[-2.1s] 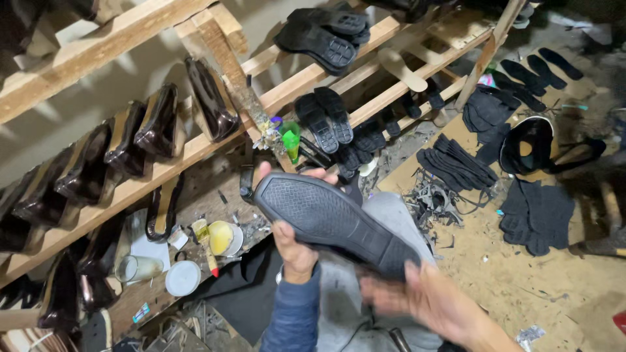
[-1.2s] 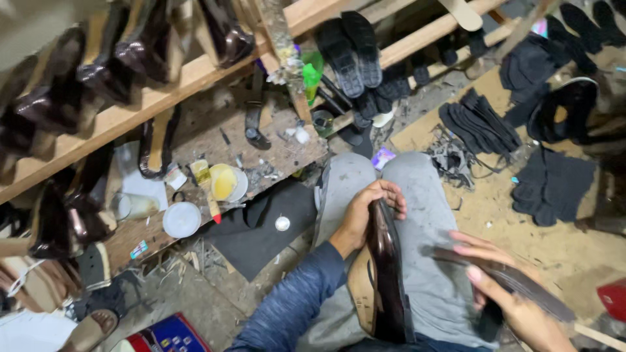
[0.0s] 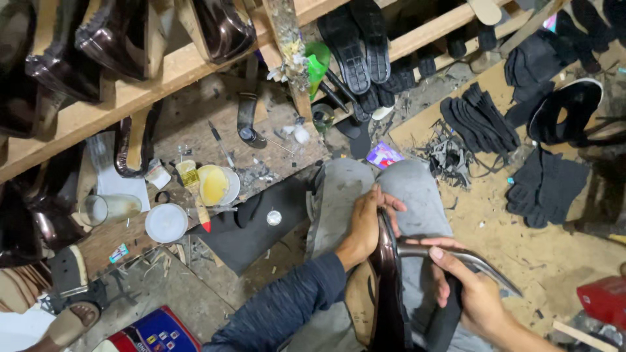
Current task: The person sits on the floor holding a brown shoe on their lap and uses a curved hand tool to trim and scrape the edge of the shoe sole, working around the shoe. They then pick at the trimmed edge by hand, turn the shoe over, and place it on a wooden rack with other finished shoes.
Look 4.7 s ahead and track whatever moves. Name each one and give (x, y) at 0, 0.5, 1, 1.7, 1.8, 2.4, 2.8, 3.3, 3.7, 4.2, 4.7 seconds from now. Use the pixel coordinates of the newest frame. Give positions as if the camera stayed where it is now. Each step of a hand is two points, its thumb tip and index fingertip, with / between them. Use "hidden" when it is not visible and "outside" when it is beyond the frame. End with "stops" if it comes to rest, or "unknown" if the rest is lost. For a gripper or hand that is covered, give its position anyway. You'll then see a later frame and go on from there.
glossy brown shoe with black sole on a wooden last: (381, 282) (384, 281) (384, 277) (388, 277) (388, 277) (433, 255) (431, 283) (435, 312) (445, 323) (420, 304) (423, 300)
curved metal cobbler's hammer with black handle: (454, 262) (465, 245) (462, 235) (453, 199) (453, 191) (521, 286) outside outside outside outside outside
left hand: (373, 185)/(401, 210) (377, 183)/(404, 209) (379, 185)/(404, 210) (382, 188)/(402, 210) (379, 185)/(399, 204) (447, 191)/(486, 199) (442, 220)/(474, 241) (454, 257)/(471, 281) (465, 274)/(477, 291) (468, 277)/(483, 292) (469, 281)/(485, 298)
right hand: (438, 247)/(420, 242) (429, 248)/(422, 240) (422, 236)/(417, 226) (415, 218)/(407, 207) (413, 212)/(404, 203) (505, 281)/(494, 251) (486, 340)/(489, 311) outside/(488, 331) (499, 351)/(492, 320) outside/(487, 332) outside/(496, 331)

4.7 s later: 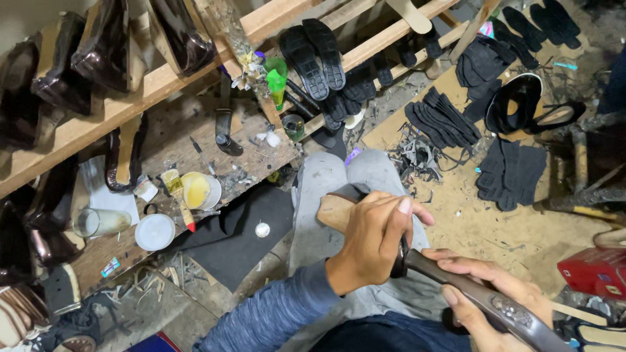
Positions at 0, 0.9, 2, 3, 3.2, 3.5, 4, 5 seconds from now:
glossy brown shoe with black sole on a wooden last: (375, 233) (373, 228) (364, 230) (366, 224) (366, 227) stops
curved metal cobbler's hammer with black handle: (499, 308) (510, 263) (468, 299) (469, 287) (467, 283) (462, 277) (460, 273) (437, 223)
left hand: (404, 204)/(426, 225) (403, 201)/(424, 220) (368, 229)/(366, 233) (385, 247)/(354, 231) (384, 247)/(353, 232) (384, 250)/(353, 234) (385, 254)/(353, 235) (386, 253)/(357, 232)
right hand: (452, 295)/(452, 266) (459, 273)/(449, 251) (443, 297)/(430, 281) (448, 274)/(433, 266) (441, 278)/(431, 269) (435, 273)/(427, 264) (420, 273)/(419, 258) (410, 221)/(407, 218)

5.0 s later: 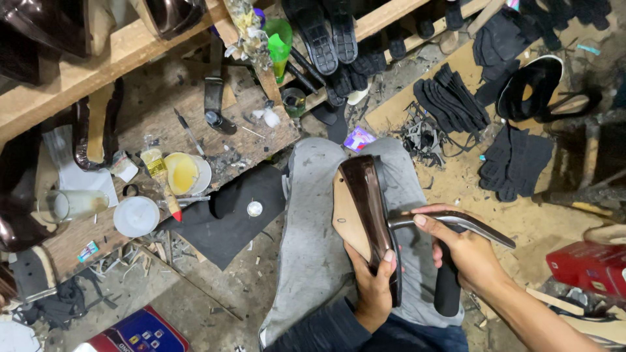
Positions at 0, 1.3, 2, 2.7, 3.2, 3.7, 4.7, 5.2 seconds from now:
glossy brown shoe with black sole on a wooden last: (364, 220) (367, 254) (363, 249) (362, 240) (363, 235) (358, 243) (389, 230) (388, 229)
curved metal cobbler's hammer with black handle: (450, 225) (447, 240) (450, 231) (441, 216) (447, 201) (429, 177) (493, 270) (493, 262)
left hand: (390, 253)/(359, 226) (364, 201)/(366, 190) (365, 203)/(368, 192) (367, 205)/(369, 195) (368, 211)/(369, 198) (351, 191)/(359, 188) (398, 243)/(398, 237) (402, 262)/(400, 252)
right hand: (420, 221)/(416, 216) (435, 234)/(413, 225) (417, 236)/(410, 229) (420, 216)/(410, 213) (417, 210)/(411, 204) (400, 182)/(387, 182) (471, 256)/(457, 233) (462, 273)/(451, 252)

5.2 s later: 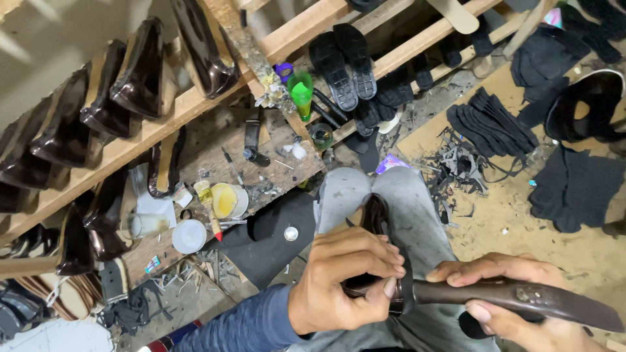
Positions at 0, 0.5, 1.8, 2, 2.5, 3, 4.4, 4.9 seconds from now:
curved metal cobbler's hammer with black handle: (514, 295) (486, 269) (486, 309) (484, 285) (470, 275) (464, 251) (450, 201) (492, 180)
left hand: (391, 284)/(388, 273) (367, 292)/(375, 277) (392, 279)/(389, 262) (395, 282)/(392, 269) (393, 282)/(390, 265) (395, 279)/(390, 260) (394, 278)/(392, 260) (390, 281)/(393, 265)
right hand: (478, 305)/(468, 283) (458, 280)/(439, 261) (451, 294)/(446, 284) (434, 284)/(436, 279) (437, 265)/(433, 259) (422, 245)/(422, 238) (411, 206)/(409, 199) (424, 173)/(419, 158)

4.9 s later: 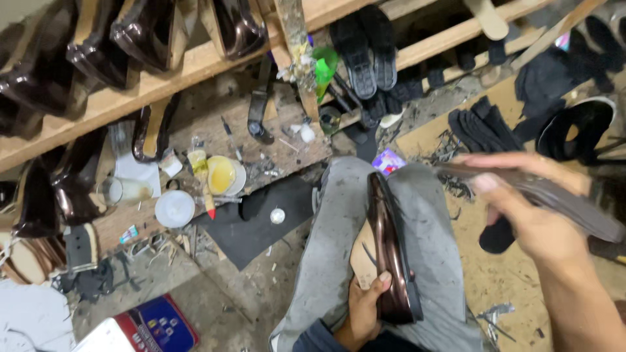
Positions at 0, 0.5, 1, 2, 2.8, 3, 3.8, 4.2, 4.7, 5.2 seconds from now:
glossy brown shoe with black sole on a wooden last: (385, 250) (383, 251) (373, 242) (420, 253) (418, 270) (448, 251) (456, 256) (408, 232) (390, 235) (406, 249)
curved metal cobbler's hammer with black handle: (528, 194) (451, 195) (449, 310) outside stops
left hand: (384, 276)/(388, 261) (384, 278)/(386, 261) (366, 276)/(363, 257) (445, 311)/(427, 250) (339, 251)/(374, 226) (355, 195)/(395, 175) (390, 247)/(420, 204) (428, 281)/(411, 241) (415, 261)/(399, 230) (427, 275)/(411, 237)
right hand: (460, 177)/(454, 161) (418, 199)/(414, 189) (431, 292)/(410, 277) (391, 275)/(473, 233) (488, 256)/(437, 241) (512, 265)/(498, 244) (512, 255)/(487, 222) (464, 229)/(467, 203) (399, 275)/(417, 235) (403, 285)/(422, 258)

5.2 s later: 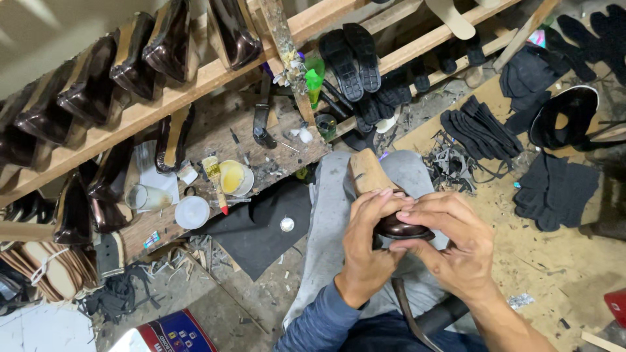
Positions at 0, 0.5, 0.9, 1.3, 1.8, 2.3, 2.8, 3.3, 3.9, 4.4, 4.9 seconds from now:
glossy brown shoe with black sole on a wooden last: (391, 207) (410, 191) (389, 186) (386, 187) (387, 195) (382, 191) (375, 187) (365, 247) (313, 249) (307, 245) (312, 250)
left hand: (414, 232)/(390, 190) (383, 206)/(368, 143) (344, 201)/(333, 144) (347, 215)/(332, 154) (346, 225)/(331, 169) (348, 220)/(329, 170) (334, 194)/(321, 169) (332, 238)/(327, 201) (314, 241)/(293, 200) (308, 235)/(293, 203) (312, 240)/(292, 204)
right hand: (393, 242)/(405, 212) (444, 220)/(451, 188) (445, 220)/(452, 184) (438, 215)/(445, 178) (436, 212)/(442, 176) (429, 210)/(433, 175) (421, 204)/(419, 169) (421, 217)/(387, 208) (305, 142)/(300, 134) (286, 133)/(282, 129) (304, 128)/(302, 125)

